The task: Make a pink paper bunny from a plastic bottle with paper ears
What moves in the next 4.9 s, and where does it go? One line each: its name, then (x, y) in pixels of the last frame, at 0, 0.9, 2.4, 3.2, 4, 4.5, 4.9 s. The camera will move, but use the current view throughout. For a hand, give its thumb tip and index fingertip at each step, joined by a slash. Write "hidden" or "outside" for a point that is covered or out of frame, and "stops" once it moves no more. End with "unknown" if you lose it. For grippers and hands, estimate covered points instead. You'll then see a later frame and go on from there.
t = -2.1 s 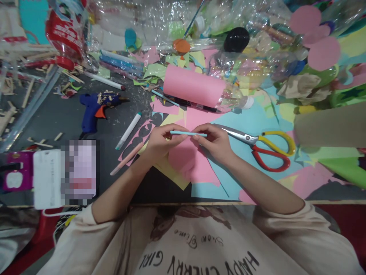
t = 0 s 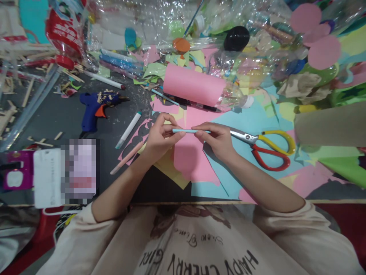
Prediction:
pink paper ear with blue edge strip: (188, 153) (188, 154) (204, 151) stops
rounded pink paper ear: hidden hidden hidden (172, 130) (178, 117) (213, 125) (218, 119)
left hand: (189, 134)/(176, 127) (190, 135)/(185, 135) (178, 135)/(184, 129) (175, 133)/(174, 117) (164, 113)/(162, 104) (148, 102)/(140, 90) (110, 115)/(90, 106)
right hand: (192, 132)/(189, 132) (190, 134)/(188, 135) (193, 144)/(183, 144) (205, 124)/(201, 127) (197, 139)/(190, 139) (202, 123)/(200, 142) (204, 121)/(206, 138)

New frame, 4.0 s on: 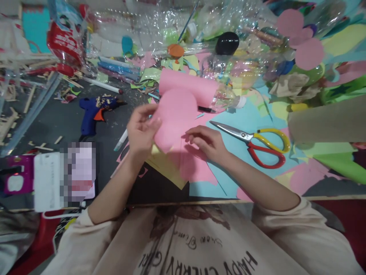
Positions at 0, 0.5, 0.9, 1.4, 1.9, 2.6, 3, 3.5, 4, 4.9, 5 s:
rounded pink paper ear: (174, 118) (208, 126) (213, 120) (216, 116) (217, 117) (217, 116) (217, 116) (215, 119) stops
blue hot glue gun: (94, 109) (94, 109) (96, 107) (93, 103) (141, 114) (148, 121) (149, 121) (150, 122) (147, 119) (142, 113) (142, 113)
left hand: (161, 116)/(158, 107) (144, 106)/(137, 94) (109, 119)/(90, 110) (104, 119)/(82, 104) (147, 126)/(138, 115) (151, 133)/(145, 125) (152, 133)/(145, 125) (150, 132)/(145, 126) (147, 131)/(141, 123) (147, 126)/(140, 117) (146, 125)/(139, 117)
right hand: (192, 139)/(186, 140) (197, 124)/(196, 143) (199, 122)/(202, 138) (200, 120)/(198, 135) (196, 121)/(196, 139) (196, 121)/(196, 141) (196, 122)/(195, 141) (195, 123)/(196, 142) (195, 125)/(197, 143) (193, 128)/(197, 144) (193, 128)/(196, 144)

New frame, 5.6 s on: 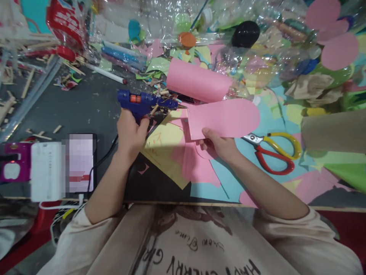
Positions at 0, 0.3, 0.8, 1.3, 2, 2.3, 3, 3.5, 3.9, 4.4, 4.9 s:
thin light blue strip: (169, 94) (169, 94) (169, 94) (169, 94) (165, 85) (169, 91) (183, 119) (185, 123) stops
blue hot glue gun: (142, 102) (143, 102) (107, 95) (106, 100) stops
left hand: (145, 117)/(141, 109) (146, 118)/(140, 106) (117, 117)/(103, 101) (157, 116)/(159, 103) (167, 99)/(168, 105) (162, 96)/(163, 95) (189, 127)/(185, 116) (188, 132)/(186, 120) stops

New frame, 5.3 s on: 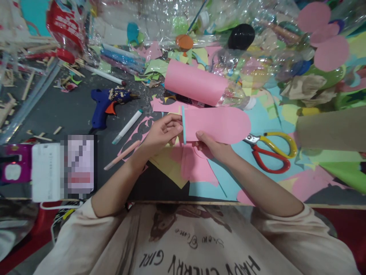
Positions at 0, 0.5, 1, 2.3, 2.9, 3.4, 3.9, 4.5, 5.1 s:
rounded pink paper ear: (217, 125) (215, 125) (209, 124) (184, 152) stops
thin light blue strip: (184, 125) (184, 125) (179, 123) (188, 135) stops
left hand: (188, 129)/(184, 124) (191, 133)/(181, 127) (188, 130)/(177, 127) (193, 140)/(189, 131) (191, 135)/(187, 133) (189, 136)/(185, 125) (187, 135)/(182, 116) (187, 134)/(178, 109) (187, 136)/(180, 112)
right hand: (195, 130)/(197, 148) (194, 129)/(194, 144) (197, 134)/(197, 141) (190, 136)/(191, 136) (189, 136)/(187, 134) (190, 136)/(187, 134) (191, 135)/(187, 131) (190, 136)/(188, 133) (190, 136)/(188, 135)

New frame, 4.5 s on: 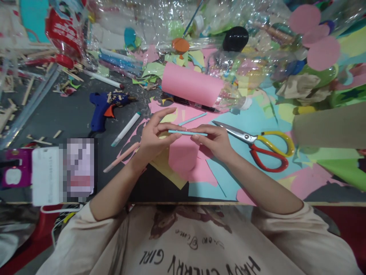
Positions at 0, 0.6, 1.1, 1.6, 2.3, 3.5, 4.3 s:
left hand: (185, 136)/(175, 111) (185, 137)/(177, 114) (184, 138)/(179, 118) (184, 133)/(181, 128) (186, 135)/(185, 134) (185, 134)/(183, 133) (183, 130)/(171, 129)
right hand: (188, 137)/(186, 134) (188, 137)/(186, 136) (189, 136)/(188, 136) (190, 132)/(190, 132) (188, 137)/(185, 132) (189, 137)/(184, 136) (194, 130)/(200, 130)

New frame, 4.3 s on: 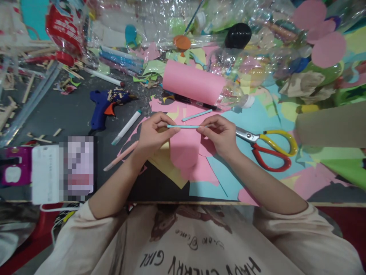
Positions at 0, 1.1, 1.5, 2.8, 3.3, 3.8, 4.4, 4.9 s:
pink paper ear with blue edge strip: (200, 122) (200, 122) (200, 122) (200, 122) (200, 122) (200, 122) (200, 122) (233, 123)
rounded pink paper ear: (185, 149) (183, 147) (182, 150) (164, 137) (158, 89) stops
thin light blue strip: (184, 127) (183, 124) (182, 127) (159, 118) (160, 118) (160, 118) (160, 118) hidden
light blue paper sheet: (243, 149) (243, 149) (243, 149) (243, 149) (243, 149) (243, 149) (226, 161) (222, 157)
left hand: (183, 128)/(171, 128) (180, 130)/(174, 124) (178, 128)/(177, 129) (174, 129)/(183, 128) (187, 166)/(197, 161) (192, 184)/(203, 179) (218, 171)/(225, 162) (212, 164)/(216, 157)
right hand: (196, 128)/(201, 128) (195, 126)/(200, 128) (191, 129)/(198, 129) (234, 115)/(220, 126) (247, 146)/(239, 145) (214, 170)/(214, 168) (238, 159)/(231, 156) (224, 139)/(219, 123)

